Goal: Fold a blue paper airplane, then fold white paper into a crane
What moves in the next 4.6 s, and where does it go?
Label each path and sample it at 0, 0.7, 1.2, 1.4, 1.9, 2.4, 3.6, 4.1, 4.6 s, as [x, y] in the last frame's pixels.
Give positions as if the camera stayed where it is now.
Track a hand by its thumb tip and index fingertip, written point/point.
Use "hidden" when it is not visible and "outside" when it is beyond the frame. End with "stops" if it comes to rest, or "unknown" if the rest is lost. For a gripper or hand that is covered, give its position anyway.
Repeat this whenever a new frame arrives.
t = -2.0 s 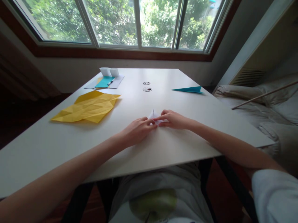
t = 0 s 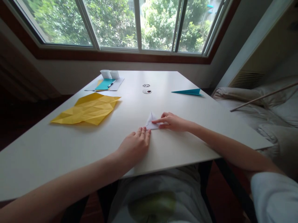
white folded origami paper: [152, 123] [153, 127] [153, 125] [153, 125] [154, 124] [154, 129] [154, 117] [151, 113] [152, 114]
left hand: [144, 141]/[150, 132] [143, 128]/[152, 125] [141, 127]/[149, 124] [141, 127]/[149, 124] [144, 129]/[148, 130] [147, 133]/[152, 130] [147, 120]/[147, 111] [143, 110]/[141, 110] [143, 110]/[141, 111]
right hand: [159, 127]/[152, 122] [162, 124]/[158, 123] [167, 124]/[161, 128] [163, 129]/[158, 129] [162, 129]/[155, 120] [160, 131]/[155, 119] [160, 116]/[157, 110] [159, 115]/[158, 106] [157, 124]/[154, 119]

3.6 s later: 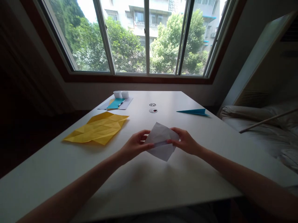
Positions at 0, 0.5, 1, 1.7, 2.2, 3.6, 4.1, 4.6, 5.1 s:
left hand: [155, 145]/[155, 135] [152, 135]/[149, 134] [151, 134]/[149, 134] [151, 141]/[149, 130] [147, 143]/[150, 137] [150, 146]/[154, 143] [160, 161]/[167, 154] [165, 169]/[172, 161] [169, 174]/[174, 163]
right hand: [167, 141]/[165, 134] [166, 140]/[166, 129] [165, 149]/[161, 143] [169, 131]/[169, 127] [169, 139]/[165, 131] [169, 149]/[164, 150] [170, 140]/[169, 142] [169, 140]/[167, 135] [169, 147]/[161, 141]

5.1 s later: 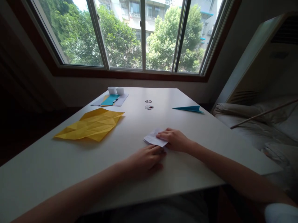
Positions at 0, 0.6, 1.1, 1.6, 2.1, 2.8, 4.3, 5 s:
white folded origami paper: [156, 139] [159, 137] [160, 140] [157, 145] [156, 144] [156, 145] [158, 141] [158, 141]
left hand: [162, 167]/[168, 156] [164, 168]/[169, 157] [153, 139]/[154, 135] [148, 137]/[148, 139] [146, 136]/[146, 138] [147, 137]/[147, 137] [148, 139]/[145, 141] [152, 138]/[148, 140]
right hand: [164, 142]/[156, 137] [163, 129]/[165, 130] [162, 130]/[165, 132] [159, 135]/[160, 136] [163, 136]/[163, 136] [162, 138]/[167, 136] [164, 134]/[169, 135] [162, 136]/[166, 135]

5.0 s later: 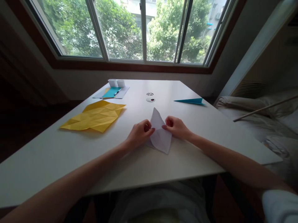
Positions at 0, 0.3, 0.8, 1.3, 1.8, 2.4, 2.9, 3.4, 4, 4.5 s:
left hand: [154, 129]/[150, 130] [155, 128]/[151, 130] [154, 131]/[157, 129] [158, 142]/[162, 133] [155, 139]/[158, 137] [154, 145]/[161, 142] [155, 157]/[159, 139] [156, 157]/[159, 141] [157, 158]/[160, 141] [157, 156]/[158, 144]
right hand: [163, 127]/[167, 126] [161, 126]/[161, 127] [165, 128]/[161, 125] [165, 131]/[161, 126] [165, 134]/[160, 127] [165, 132]/[161, 129] [165, 145]/[157, 130] [164, 144]/[157, 129] [169, 135]/[165, 121] [170, 133]/[166, 120]

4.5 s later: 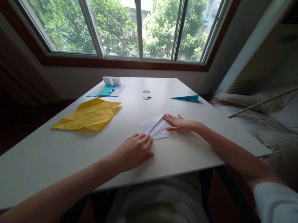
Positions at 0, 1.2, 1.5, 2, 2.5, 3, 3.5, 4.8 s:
left hand: [153, 153]/[154, 141] [149, 147]/[152, 140] [147, 144]/[153, 133] [153, 152]/[155, 133] [154, 152]/[155, 134] [153, 152]/[153, 134] [138, 157]/[146, 148] [144, 125]/[142, 125]
right hand: [166, 130]/[162, 117] [166, 127]/[162, 116] [164, 132]/[158, 123] [158, 140]/[151, 125] [160, 134]/[159, 119] [160, 133]/[162, 117] unknown

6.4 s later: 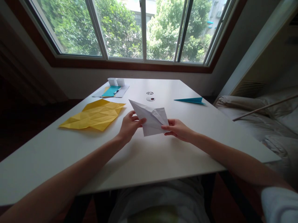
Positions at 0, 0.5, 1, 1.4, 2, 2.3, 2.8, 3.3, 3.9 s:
white folded origami paper: [151, 119] [151, 119] [156, 111] [156, 125] [157, 132] [156, 133] stops
left hand: [147, 118]/[142, 113] [147, 118]/[142, 113] [143, 120]/[139, 117] [149, 127]/[151, 122] [146, 136]/[155, 131] [145, 135]/[151, 129] [146, 135]/[152, 129] [145, 135]/[152, 129] [147, 137]/[152, 129]
right hand: [161, 127]/[159, 124] [162, 124]/[159, 123] [173, 117]/[169, 115] [161, 150]/[157, 140] [165, 136]/[158, 128] [167, 146]/[159, 129] [167, 144]/[163, 135] [166, 143]/[163, 135] [164, 135]/[164, 135]

